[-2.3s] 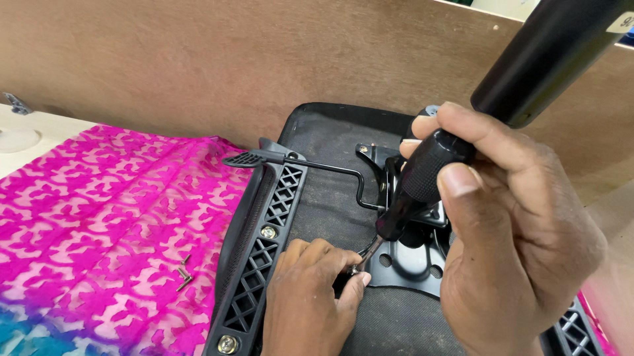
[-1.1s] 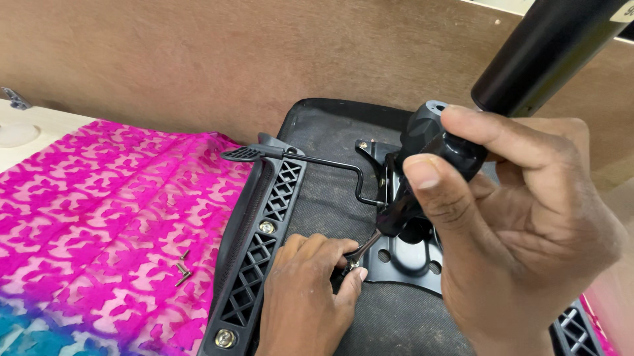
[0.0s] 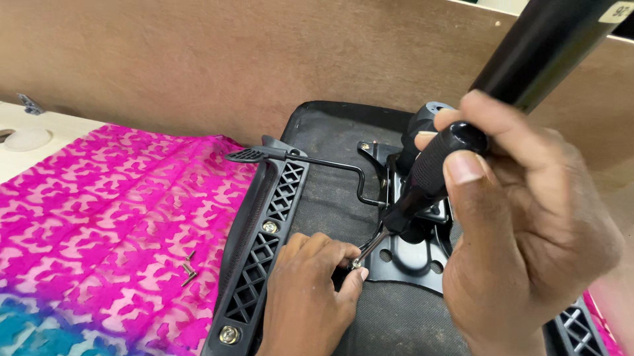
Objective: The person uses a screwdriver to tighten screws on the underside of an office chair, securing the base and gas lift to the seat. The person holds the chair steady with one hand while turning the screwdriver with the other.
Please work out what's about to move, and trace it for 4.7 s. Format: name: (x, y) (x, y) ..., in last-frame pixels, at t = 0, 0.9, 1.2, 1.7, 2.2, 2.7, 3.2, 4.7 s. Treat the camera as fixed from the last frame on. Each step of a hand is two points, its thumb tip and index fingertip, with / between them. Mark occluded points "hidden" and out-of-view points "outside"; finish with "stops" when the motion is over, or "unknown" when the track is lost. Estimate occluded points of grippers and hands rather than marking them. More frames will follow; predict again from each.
black-handled screwdriver: (416, 193) (411, 197) (412, 203) (409, 203) (416, 201) (397, 189) (390, 182) (397, 174)
silver screw: (356, 264) (354, 270) (354, 269) (347, 277) (347, 272) (347, 265) (347, 255) (347, 256)
left hand: (363, 272)/(356, 250) (361, 276)/(353, 249) (360, 278)/(352, 251) (352, 289)/(340, 237) (341, 275)/(329, 228) (345, 277)/(334, 233) (357, 279)/(347, 244) (355, 271)/(352, 256)
right hand: (451, 150)/(473, 119) (445, 153)/(459, 118) (429, 154)/(456, 125) (438, 143)/(453, 126) (460, 142)/(468, 127) (418, 129)/(439, 96) (402, 133)/(431, 95) (422, 127)/(437, 90)

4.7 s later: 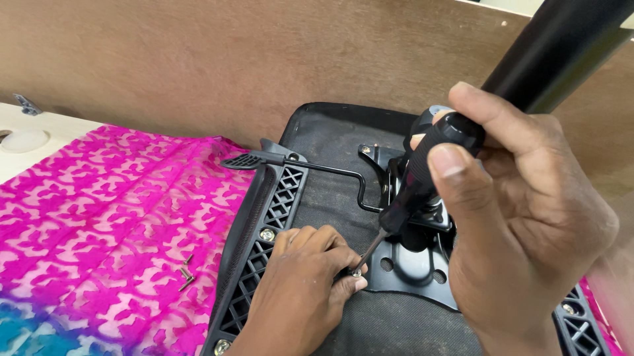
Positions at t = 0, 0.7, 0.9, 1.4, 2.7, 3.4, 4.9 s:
black-handled screwdriver: (413, 194) (416, 193) (408, 200) (414, 204) (410, 193) (420, 199) (454, 212)
left hand: (362, 285)/(358, 268) (370, 288)/(361, 261) (367, 285)/(360, 267) (372, 281)/(352, 270) (371, 278)/(358, 269) (376, 282)/(358, 272) (348, 262)/(334, 244)
right hand: (444, 143)/(460, 103) (451, 148)/(466, 105) (421, 155)/(455, 114) (423, 147)/(459, 125) (444, 155)/(464, 110) (424, 156)/(479, 98) (521, 190)/(577, 139)

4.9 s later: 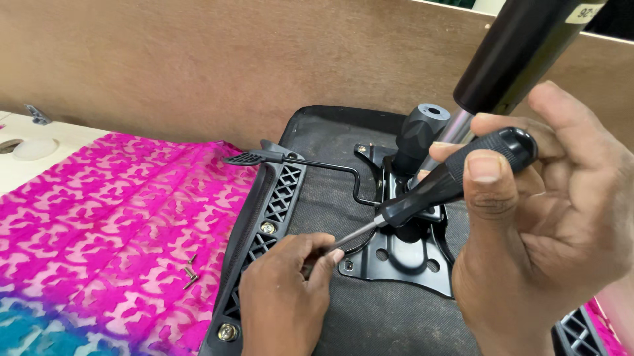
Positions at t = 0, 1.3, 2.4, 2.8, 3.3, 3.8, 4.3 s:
black-handled screwdriver: (428, 192) (387, 200) (412, 213) (465, 218) (575, 238) (590, 254) (589, 249)
silver screw: hidden (209, 237) (209, 248) stops
left hand: (341, 251)/(327, 235) (202, 227)/(203, 230) (202, 203)/(193, 201) (335, 240)/(320, 217) (448, 309)/(443, 270) (481, 310)/(478, 289) (483, 295)/(479, 289)
right hand: (481, 168)/(529, 123) (363, 194)/(416, 136) (395, 221)/(475, 149) (445, 212)/(539, 155) (559, 227)/outside (564, 237)/outside (560, 234)/outside

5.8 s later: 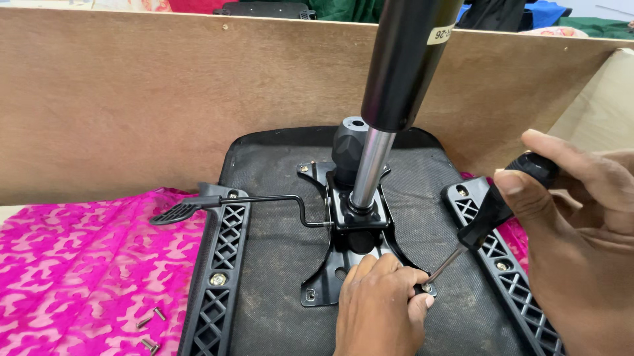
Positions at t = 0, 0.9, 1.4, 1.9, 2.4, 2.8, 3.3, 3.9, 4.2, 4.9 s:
black-handled screwdriver: (489, 218) (487, 222) (474, 225) (489, 222) (500, 224) (492, 218) (504, 225) (532, 233) (541, 232) (535, 231)
silver screw: (427, 288) (423, 286) (429, 285) (435, 284) (435, 284) (435, 284) (435, 284) (451, 298) (456, 297) hidden
left hand: (428, 299)/(421, 281) (427, 297)/(421, 280) (437, 292)/(427, 278) (408, 235)/(403, 209) (474, 77)/(392, 48) (453, 59)/(416, 67) (457, 59)/(419, 69) (421, 158)/(331, 153) (428, 292)/(410, 255) (437, 293)/(423, 286)
right hand: (505, 173)/(530, 140) (497, 181)/(524, 159) (475, 179)/(499, 154) (487, 177)/(510, 147) (494, 182)/(511, 152) (487, 178)/(505, 147) (475, 195)/(499, 152) (494, 216)/(521, 158) (541, 209)/(535, 169) (504, 203)/(524, 154)

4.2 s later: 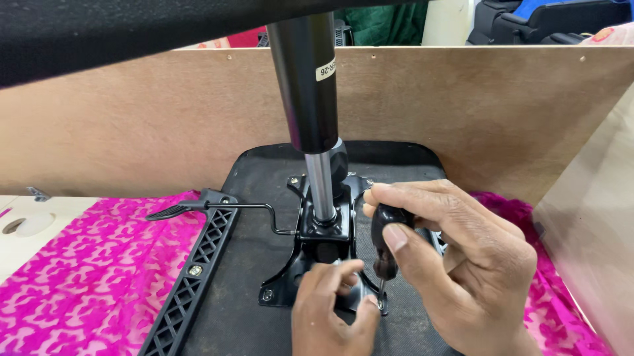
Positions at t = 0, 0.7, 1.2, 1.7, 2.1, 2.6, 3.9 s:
black-handled screwdriver: (386, 249) (389, 248) (391, 244) (391, 245) (399, 239) (386, 229) (402, 238)
left hand: (369, 299)/(358, 262) (386, 301)/(374, 293) (384, 299)/(371, 294) (387, 301)/(367, 298) (384, 301)/(372, 293) (376, 297)/(366, 294) (380, 299)/(375, 287)
right hand: (391, 229)/(388, 192) (366, 221)/(386, 177) (381, 214)/(392, 178) (375, 222)/(390, 181) (406, 207)/(404, 186) (386, 201)/(403, 166) (404, 220)/(432, 175)

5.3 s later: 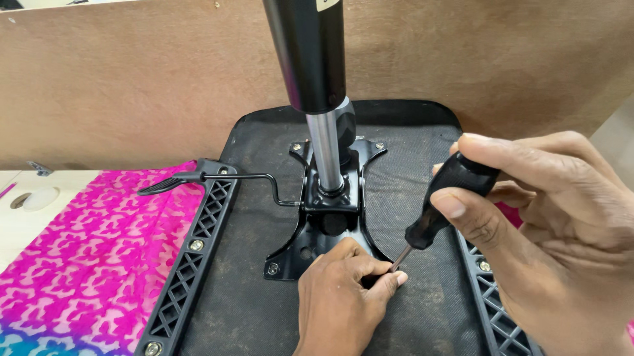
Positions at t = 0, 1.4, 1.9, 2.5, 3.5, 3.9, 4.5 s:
black-handled screwdriver: (439, 210) (461, 214) (468, 213) (443, 220) (427, 215) (426, 217) (434, 214)
right hand: (448, 192)/(468, 142) (484, 194)/(521, 149) (492, 187)/(532, 145) (465, 191)/(478, 152) (449, 192)/(461, 144) (457, 182)/(459, 145) (457, 185)/(466, 148)

